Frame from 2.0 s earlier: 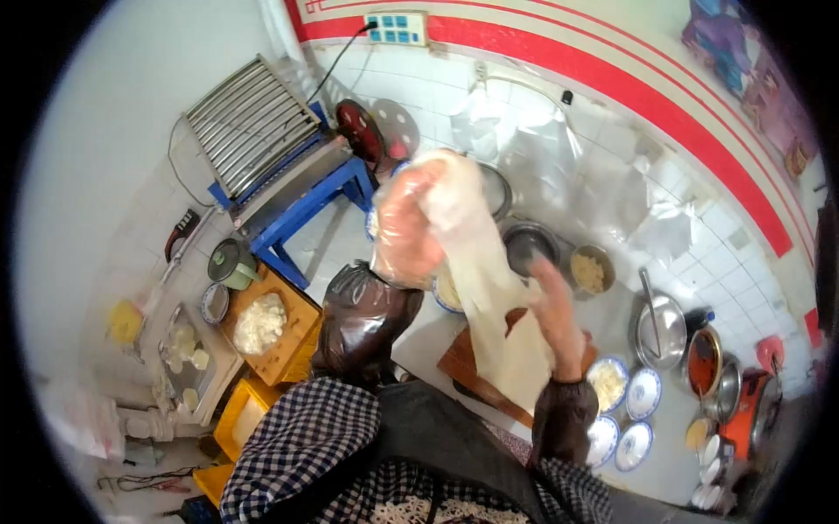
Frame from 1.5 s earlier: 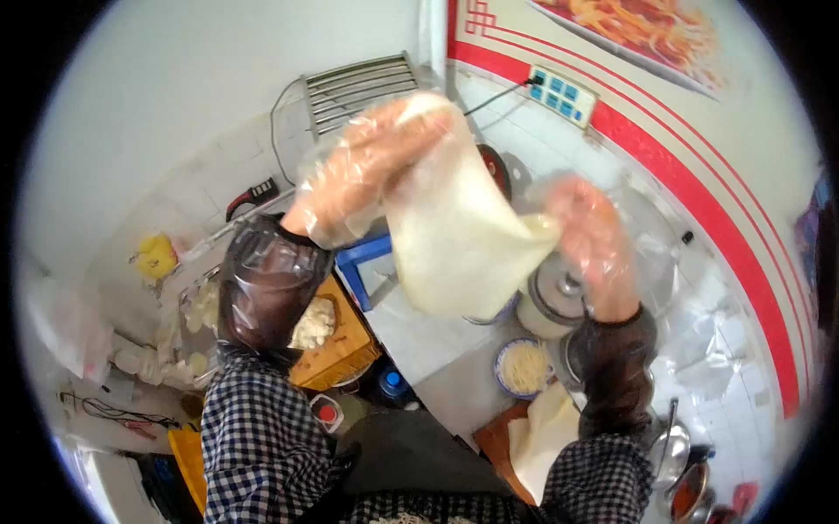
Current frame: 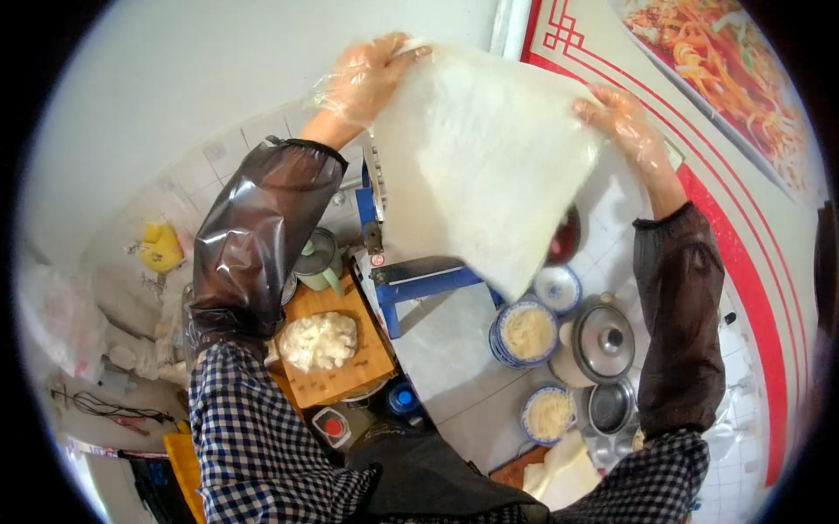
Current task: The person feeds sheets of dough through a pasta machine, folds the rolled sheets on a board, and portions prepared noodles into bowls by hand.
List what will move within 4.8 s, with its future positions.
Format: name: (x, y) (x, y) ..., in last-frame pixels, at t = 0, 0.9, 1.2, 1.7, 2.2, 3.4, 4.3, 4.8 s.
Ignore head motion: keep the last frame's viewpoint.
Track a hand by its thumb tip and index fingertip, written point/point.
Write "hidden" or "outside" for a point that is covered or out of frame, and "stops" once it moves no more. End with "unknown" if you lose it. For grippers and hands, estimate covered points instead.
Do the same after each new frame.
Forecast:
pale dough sheet: (478, 164) (461, 154) (466, 163) (464, 178) (462, 191) (458, 223) hidden hidden
left hand: (426, 54)/(412, 50) (426, 90)/(406, 91) (430, 105)/(405, 108) (434, 139)/(413, 135) (432, 167)/(417, 164) (433, 313)/(429, 296) (417, 304)/(409, 295) (451, 329)/(455, 325)
right hand: (573, 111)/(571, 103) (523, 89)/(526, 82) (528, 101)/(530, 96) (517, 128)/(524, 119) (511, 154)/(518, 145) (481, 294)/(486, 289) (454, 298)/(460, 291) (451, 340)/(457, 329)

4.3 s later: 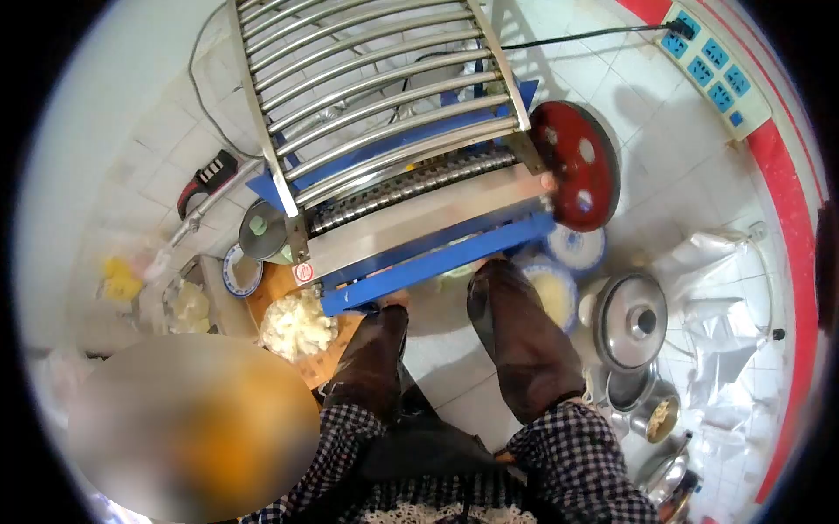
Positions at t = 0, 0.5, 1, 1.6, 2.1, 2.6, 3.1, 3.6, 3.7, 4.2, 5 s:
bunch of cut noodles: (459, 269) (453, 290) (597, 490) outside outside stops
left hand: (400, 269)/(389, 258) (441, 305)/(447, 295) (587, 511)/(598, 492) outside (474, 415)/(470, 401) (425, 262)/(423, 250) (476, 311)/(484, 300) (449, 356)/(452, 350) (451, 356)/(451, 350) outside (564, 515)/(568, 508)
right hand: (444, 261)/(451, 248) (444, 313)/(451, 298) (576, 495)/(582, 487) outside (553, 482)/(555, 475) (509, 409)/(513, 397) (489, 420)/(494, 414) (543, 485)/(548, 483) (570, 512)/(572, 510) outside (565, 518)/(557, 516)

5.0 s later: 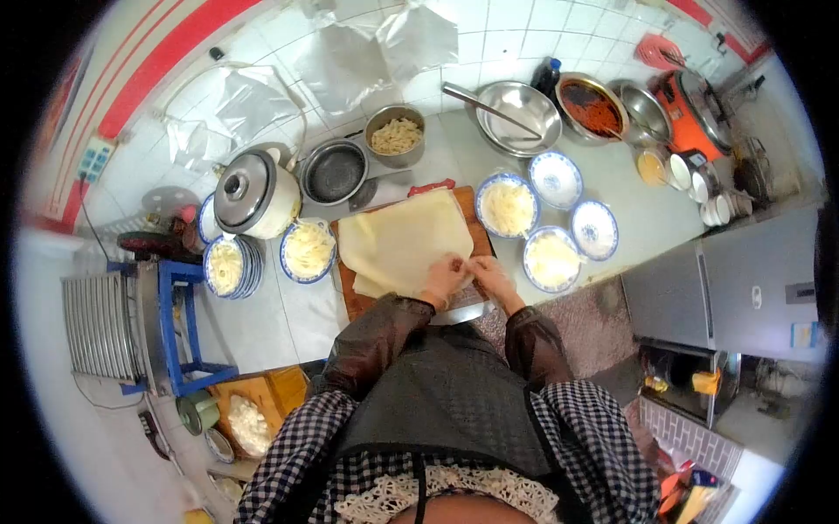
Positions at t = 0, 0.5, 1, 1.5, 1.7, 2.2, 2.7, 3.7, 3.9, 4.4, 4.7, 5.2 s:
pale dough sheet: (404, 242) (404, 239) (414, 246) (396, 239) (401, 247) (321, 259) (126, 303) (90, 340) (89, 328) (95, 331) stops
pale dough sheet: hidden hidden hidden hidden hidden (401, 233) (421, 250) (376, 251) stops
left hand: (464, 269)/(460, 262) (455, 259)/(455, 254) (399, 249)/(396, 248) (414, 237)/(413, 232) (352, 226)/(361, 222) (158, 257)/(165, 245) (52, 334)/(51, 314) (73, 398)/(72, 399) (63, 381)/(62, 382) (70, 374)/(69, 376) stops
right hand: (466, 270)/(469, 277) (459, 264)/(466, 269) (471, 267)/(472, 263) (429, 240)/(437, 247) (441, 235)/(445, 242) (469, 249)/(470, 241) (446, 236)/(455, 230) (48, 317)/(48, 298) (47, 298)/(46, 281) (57, 308)/(58, 296) stops

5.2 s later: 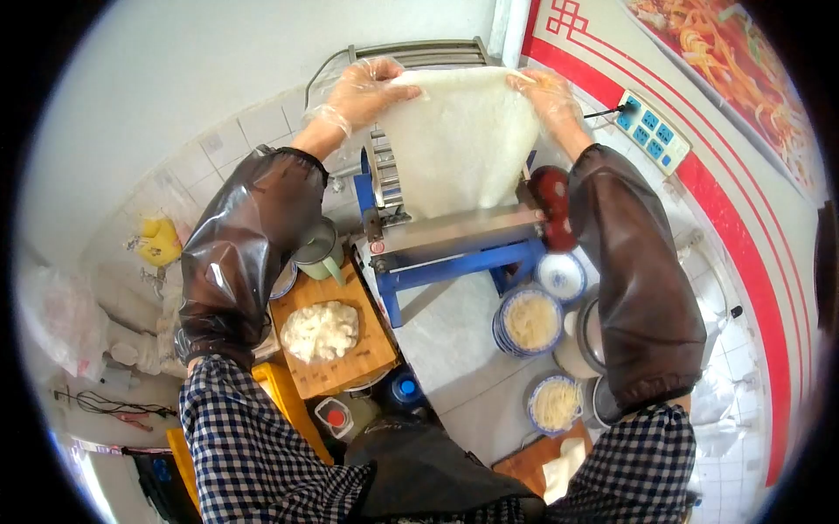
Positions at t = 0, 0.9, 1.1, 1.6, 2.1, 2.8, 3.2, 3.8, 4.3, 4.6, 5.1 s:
pale dough sheet: (461, 144) (459, 165) (457, 172) (456, 184) (479, 198) (479, 198) hidden hidden hidden hidden hidden
blue-patterned bowl of noodles: (531, 320) (531, 320) (531, 320) (531, 320) (531, 320) (533, 324) (501, 392) (482, 418) stops
bunch of cut noodles: hidden hidden hidden hidden hidden hidden (459, 284) (451, 310) (444, 314) (491, 305) (545, 312)
left hand: (417, 92)/(405, 85) (417, 144)/(403, 140) (419, 157)/(404, 152) (413, 180)/(402, 174) (429, 284)/(420, 263) (489, 251)/(486, 238) (467, 294)/(465, 286) (437, 287)/(432, 278) (443, 315)/(444, 298) (492, 304)/(495, 285) (540, 308)/(548, 291)
right hand: (508, 79)/(516, 74) (496, 121)/(502, 119) (494, 134)/(501, 130) (492, 155)/(498, 151) (538, 240)/(536, 240) (545, 343)/(544, 345) (528, 406)/(528, 404) (486, 347)/(488, 341) (460, 304)/(465, 293) (491, 312)/(500, 296) (554, 313)/(560, 298)

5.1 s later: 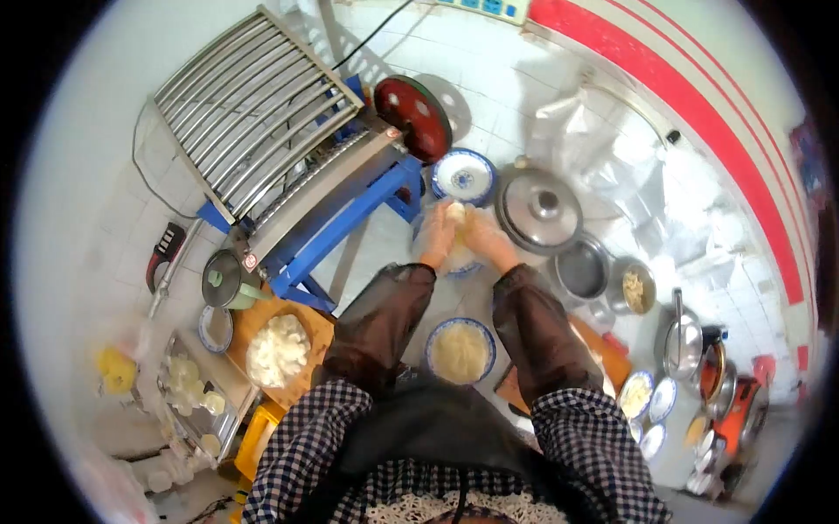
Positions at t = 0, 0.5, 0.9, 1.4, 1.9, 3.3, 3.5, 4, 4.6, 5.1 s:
pale dough sheet: (576, 363) (577, 371) (565, 363) (580, 367) (589, 376) (594, 377) (592, 369) (556, 280) (402, 232) (267, 105)
small dough sheet remnant: hidden hidden hidden hidden hidden hidden hidden (589, 390) (575, 395) (557, 401)
bunch of cut noodles: (456, 223) (450, 241) stops
left hand: (448, 223)/(448, 201) (517, 314)/(522, 299) (591, 414)/(589, 403) (605, 400)/(603, 395) (623, 416)/(616, 413) (595, 360)/(592, 350) (559, 311)/(565, 306) (698, 251)/(711, 219) (256, 159)/(251, 97) (152, 88)/(156, 77)
right hand: (463, 221)/(463, 202) (596, 408)/(606, 396) (595, 411)/(597, 410) (623, 411)/(621, 406) (620, 420)/(621, 418) (635, 411)/(629, 401) (648, 424)/(654, 411) (606, 395)/(608, 393) (511, 200)/(486, 155) (307, 14)/(299, 9)

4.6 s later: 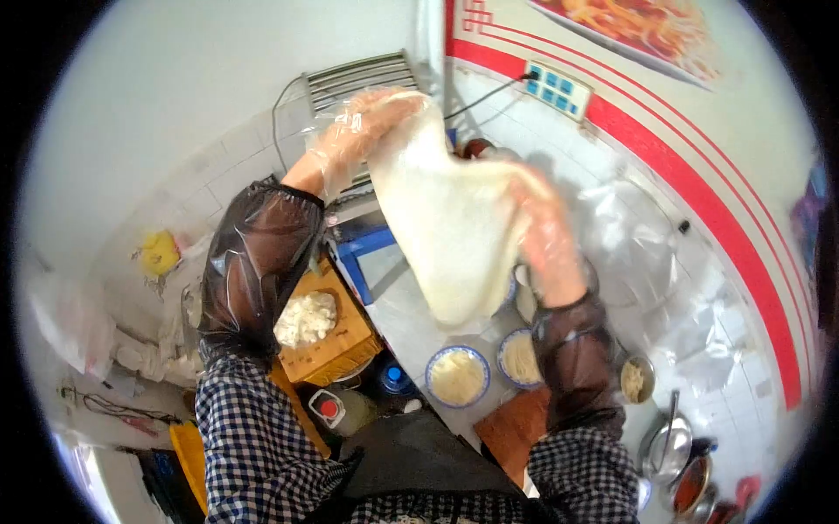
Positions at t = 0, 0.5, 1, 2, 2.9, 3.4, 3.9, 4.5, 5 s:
pale dough sheet: (452, 223) (392, 122) (391, 129) (398, 148) (402, 168) (403, 173) (407, 196) hidden hidden
bunch of cut noodles: hidden hidden hidden hidden hidden hidden hidden (416, 262) (510, 338)
left hand: (413, 122)/(417, 103) (334, 70)/(335, 65) (339, 80)/(338, 72) (353, 118)/(346, 120) (364, 159)/(356, 155) (362, 172)/(357, 168) (396, 257)/(388, 247) (397, 276)/(389, 275) (451, 276)/(455, 268)
right hand: (510, 188)/(505, 169) (440, 75)/(436, 70) (425, 78)/(420, 74) (433, 112)/(428, 106) (437, 145)/(430, 140) (439, 152)/(434, 149) (430, 240)/(433, 227) (413, 269)/(419, 261) (503, 357)/(523, 344)

